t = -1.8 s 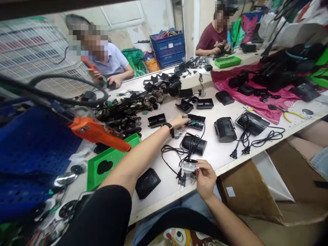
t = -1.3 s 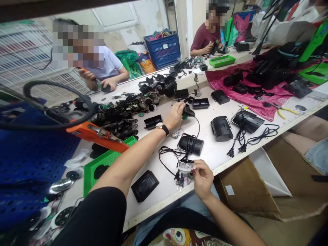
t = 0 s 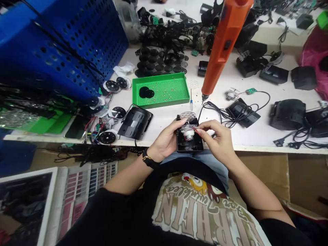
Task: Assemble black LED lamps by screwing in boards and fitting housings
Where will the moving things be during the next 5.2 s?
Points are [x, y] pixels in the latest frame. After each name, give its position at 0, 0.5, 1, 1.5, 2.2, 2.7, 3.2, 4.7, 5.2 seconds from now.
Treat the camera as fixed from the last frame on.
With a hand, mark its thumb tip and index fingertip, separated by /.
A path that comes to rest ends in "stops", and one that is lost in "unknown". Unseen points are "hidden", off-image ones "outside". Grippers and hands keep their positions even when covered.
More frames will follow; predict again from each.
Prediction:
LED motor module with circuit board and cord: [188, 132] [180, 134] [181, 127] [179, 132] [178, 130] [179, 131] [180, 130] [179, 125] [178, 126]
black lamp housing half with lens: [189, 137] [180, 139] [178, 134] [179, 135] [178, 133] [179, 134] [180, 132] [179, 121] [177, 120]
left hand: [188, 119]/[193, 118] [179, 115]/[188, 116] [169, 109]/[188, 117] [168, 111]/[187, 118] [167, 111]/[183, 116] [168, 111]/[184, 117] [169, 110]/[182, 118] [166, 106]/[174, 102] [160, 107]/[176, 102]
right hand: [197, 130]/[198, 132] [194, 128]/[190, 132] [193, 122]/[194, 127] [189, 126]/[188, 130] [189, 124]/[187, 127] [189, 124]/[187, 127] [190, 122]/[188, 127] [191, 119]/[189, 114] [181, 121]/[176, 115]

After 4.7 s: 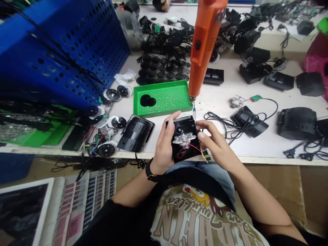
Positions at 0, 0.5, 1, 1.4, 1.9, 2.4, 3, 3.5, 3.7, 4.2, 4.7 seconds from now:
black lamp housing half with lens: [185, 137] [185, 138] [182, 138] [178, 138] [178, 136] [177, 138] [176, 138] [179, 138] [180, 137] [183, 139] [184, 138]
left hand: [170, 120]/[178, 113] [164, 123]/[180, 114] [159, 121]/[178, 114] [155, 129]/[172, 115] [182, 137]/[171, 113] [184, 144]/[169, 114] [180, 139]/[168, 117] [186, 139]/[173, 114] [187, 141]/[173, 115] [190, 137]/[178, 120] [163, 125]/[177, 112]
right hand: [197, 132]/[194, 125] [186, 136]/[180, 127] [183, 135]/[180, 129] [181, 142]/[179, 126] [194, 130]/[183, 118] [191, 131]/[184, 122] [189, 134]/[180, 121] [193, 136]/[185, 122] [188, 143]/[184, 122] [190, 139]/[188, 127] [188, 136]/[188, 123]

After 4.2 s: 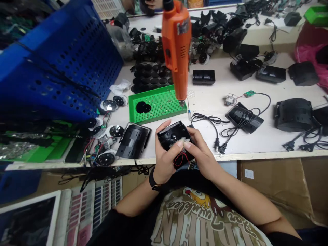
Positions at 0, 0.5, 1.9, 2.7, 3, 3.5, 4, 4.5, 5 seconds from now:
LED motor module with circuit board and cord: [179, 144] [176, 142] [167, 127] [160, 128] [159, 123] [165, 127] [166, 124] [173, 128] [174, 128]
black lamp housing half with lens: [176, 142] [176, 141] [167, 127] [159, 127] [160, 122] [163, 123] [164, 126] [173, 127] [174, 126]
left hand: [182, 140]/[171, 123] [153, 131]/[168, 116] [159, 115]/[169, 113] [151, 117]/[156, 109] [148, 111]/[155, 103] [150, 112]/[159, 103] [162, 120]/[162, 110] [177, 127]/[168, 109] [174, 141]/[168, 111]
right hand: [183, 141]/[181, 130] [180, 139]/[180, 126] [179, 160]/[191, 141] [195, 134]/[192, 119] [199, 126]/[182, 122] [182, 130]/[179, 136] [180, 133]/[175, 137] [185, 140]/[183, 146] [187, 138]/[178, 139]

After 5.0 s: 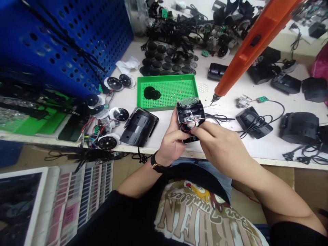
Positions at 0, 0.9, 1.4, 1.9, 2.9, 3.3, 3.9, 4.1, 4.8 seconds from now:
LED motor module with circuit board and cord: [191, 122] [192, 124] [186, 123] [179, 119] [176, 119] [179, 123] [182, 122] stops
black lamp housing half with lens: [191, 120] [191, 120] [185, 119] [181, 118] [176, 117] [177, 119] stops
left hand: [191, 135]/[185, 102] [192, 137]/[179, 102] [193, 132]/[176, 101] [191, 128]/[168, 97] [190, 123]/[155, 100] [196, 127]/[153, 102] [196, 127]/[159, 102] [197, 129]/[161, 97] [197, 130]/[159, 98]
right hand: [205, 135]/[193, 134] [204, 139]/[185, 128] [201, 135]/[189, 123] [198, 138]/[204, 130] [200, 129]/[196, 127] [203, 131]/[198, 128] [201, 136]/[194, 133] [205, 134]/[198, 131] [202, 136]/[196, 133]

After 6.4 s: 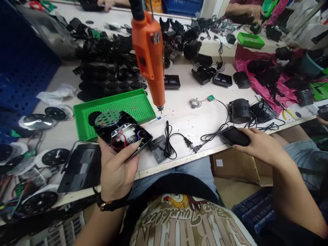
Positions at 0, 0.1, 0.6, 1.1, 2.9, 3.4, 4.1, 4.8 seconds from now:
LED motor module with circuit board and cord: [125, 135] [129, 138] [139, 146] [144, 155] hidden hidden hidden hidden
black lamp housing half with lens: [123, 135] [127, 136] [138, 146] [142, 153] [146, 151] [138, 153] [132, 144] [134, 147]
black curved lamp housing cover: [235, 137] [240, 138] [237, 133] [189, 134] [163, 149] [153, 150] [151, 142] [153, 143]
left hand: [145, 145]/[117, 123] [150, 144]/[122, 122] [155, 155]/[119, 128] [131, 166]/[118, 135] unknown
right hand: [232, 144]/[237, 128] [237, 147]/[239, 130] [227, 143]/[234, 120] [178, 153]/[196, 120] [158, 174]/[168, 133] [159, 169]/[163, 133] [146, 166]/[154, 123] [149, 167]/[159, 126]

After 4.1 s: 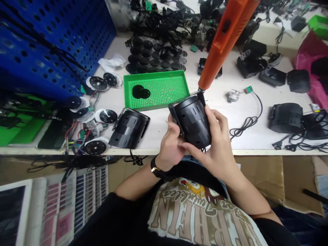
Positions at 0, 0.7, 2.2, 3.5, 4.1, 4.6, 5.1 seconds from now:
black lamp housing half with lens: [177, 119] [178, 122] [179, 128] [184, 122] [185, 124] [180, 123] [182, 124]
black curved lamp housing cover: [194, 122] [196, 124] [196, 131] [202, 124] [207, 128] [201, 126] [204, 127]
left hand: [174, 115]/[179, 103] [171, 115]/[177, 102] [172, 119]/[180, 106] [181, 119]/[192, 115] [186, 130]/[184, 108] [180, 132]/[181, 109] [184, 131]/[185, 107]
right hand: [184, 144]/[206, 104] [187, 146]/[209, 108] [188, 141]/[201, 113] [195, 143]/[208, 110] [200, 146]/[214, 112] [196, 144]/[208, 111] [198, 147]/[212, 112]

